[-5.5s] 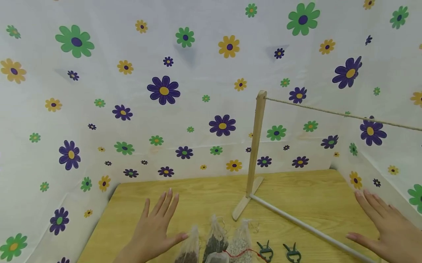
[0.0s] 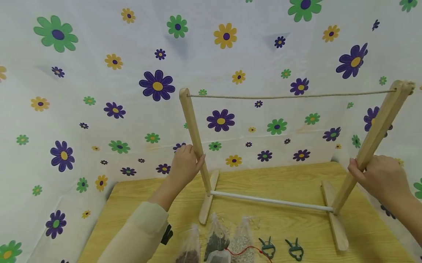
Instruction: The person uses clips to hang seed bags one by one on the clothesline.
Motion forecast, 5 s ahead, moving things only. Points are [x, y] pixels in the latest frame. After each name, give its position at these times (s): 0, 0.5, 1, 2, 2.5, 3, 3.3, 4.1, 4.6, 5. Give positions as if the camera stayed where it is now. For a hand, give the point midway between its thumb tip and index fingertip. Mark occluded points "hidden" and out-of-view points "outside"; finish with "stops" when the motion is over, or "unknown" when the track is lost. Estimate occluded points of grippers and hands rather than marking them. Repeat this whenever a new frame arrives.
wooden clothesline rack: [272, 202] [255, 200] [242, 197] [237, 200] stops
green plastic clip: [295, 250] [295, 250] [295, 250] [295, 250] [295, 250] [295, 250] [295, 250] [294, 255] [292, 246] [291, 239]
left hand: [193, 155] [177, 163] [163, 164] [163, 171] [172, 201] [183, 223] [191, 232] [204, 252] [208, 253] [210, 251]
right hand: [345, 170] [318, 158] [297, 151] [288, 155] [288, 169] [283, 195] [282, 213] [277, 239] [281, 235] [282, 229]

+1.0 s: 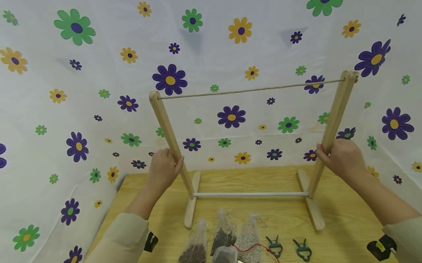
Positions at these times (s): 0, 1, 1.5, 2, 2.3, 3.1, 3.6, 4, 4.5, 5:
seed bag with red drawstring: [226, 256] [226, 256] [226, 256] [226, 256] [226, 256] [226, 256] [228, 256] [228, 255] [231, 255] [235, 252]
green plastic clip: [303, 251] [303, 251] [303, 251] [303, 251] [303, 251] [303, 254] [301, 245] [300, 238] [298, 230] [297, 212]
left hand: [173, 158] [173, 165] [182, 195] [192, 217] [199, 226] [212, 246] [215, 247] [217, 246] [219, 248] [225, 241]
right hand: [309, 150] [300, 154] [299, 168] [293, 194] [291, 212] [284, 238] [289, 234] [290, 229] [283, 229] [276, 211]

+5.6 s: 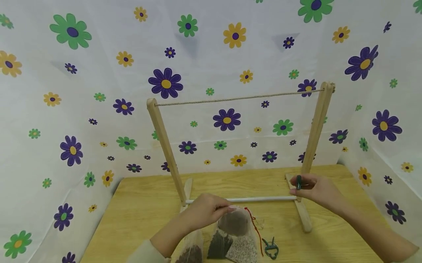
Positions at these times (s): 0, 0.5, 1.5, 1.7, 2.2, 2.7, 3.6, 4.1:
seed bag with red drawstring: [234, 222] [240, 199] [267, 153] [273, 144] [279, 131] [290, 125] [292, 125] [291, 133]
green plastic clip: [299, 183] [312, 160] [324, 95] [315, 89] [307, 82] [300, 86] [298, 92] [296, 97]
left hand: [226, 205] [233, 180] [259, 132] [265, 125] [271, 111] [279, 102] [280, 102] [274, 113]
right hand: [278, 184] [289, 163] [299, 105] [292, 97] [282, 84] [275, 88] [278, 91] [288, 105]

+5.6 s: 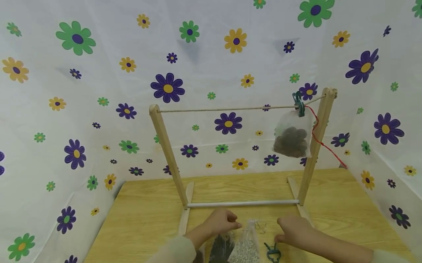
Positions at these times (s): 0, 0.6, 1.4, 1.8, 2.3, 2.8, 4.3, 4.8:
mesh bag of pale seeds: [246, 248] [246, 248] [246, 250] [248, 252] [247, 250] [247, 232] [252, 156] [257, 144]
green plastic clip: [273, 253] [273, 255] [279, 234] [282, 225] [282, 211] [282, 194] [281, 109] [273, 89]
left hand: [232, 216] [237, 227] [240, 232] [243, 233] [239, 231] [239, 218] [242, 137] [248, 124]
right hand: [267, 229] [261, 240] unknown

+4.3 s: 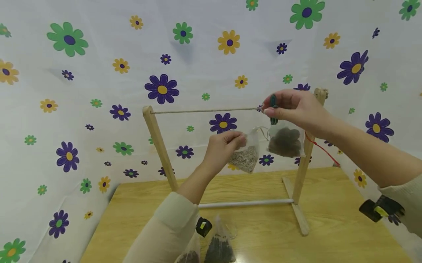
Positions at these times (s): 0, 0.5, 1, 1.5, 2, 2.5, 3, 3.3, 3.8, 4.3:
mesh bag of pale seeds: [246, 156] [251, 145] [255, 139] [257, 140] [257, 145] [262, 148] [257, 146] stops
green plastic clip: [274, 109] [265, 90] [260, 102] [263, 107] [261, 111] stops
left hand: [237, 137] [242, 125] [247, 119] [250, 117] [247, 126] [244, 137] [237, 154] [232, 178] [223, 194] [220, 214]
right hand: [255, 111] [246, 89] [242, 96] [244, 103] [249, 104] [256, 120] [255, 156] [260, 178] [260, 208] [263, 232]

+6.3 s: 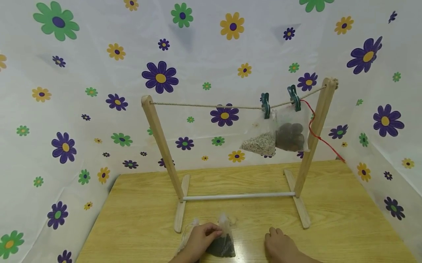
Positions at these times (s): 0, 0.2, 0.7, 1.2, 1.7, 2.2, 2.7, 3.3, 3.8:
mesh bag of black seeds: [222, 243] [222, 243] [226, 236] [228, 223] [223, 199] [221, 177] [220, 150] [222, 140] [222, 140]
green plastic clip: hidden [266, 249] [262, 231] [262, 211] [261, 184] [251, 140] [236, 95] [228, 86] [228, 104]
left hand: [216, 225] [215, 226] [218, 225] [218, 212] [214, 187] [214, 162] [214, 136] [217, 125] [218, 122]
right hand: [259, 241] [256, 238] [245, 229] [245, 210] [243, 185] [234, 147] [217, 102] [211, 85] [210, 94]

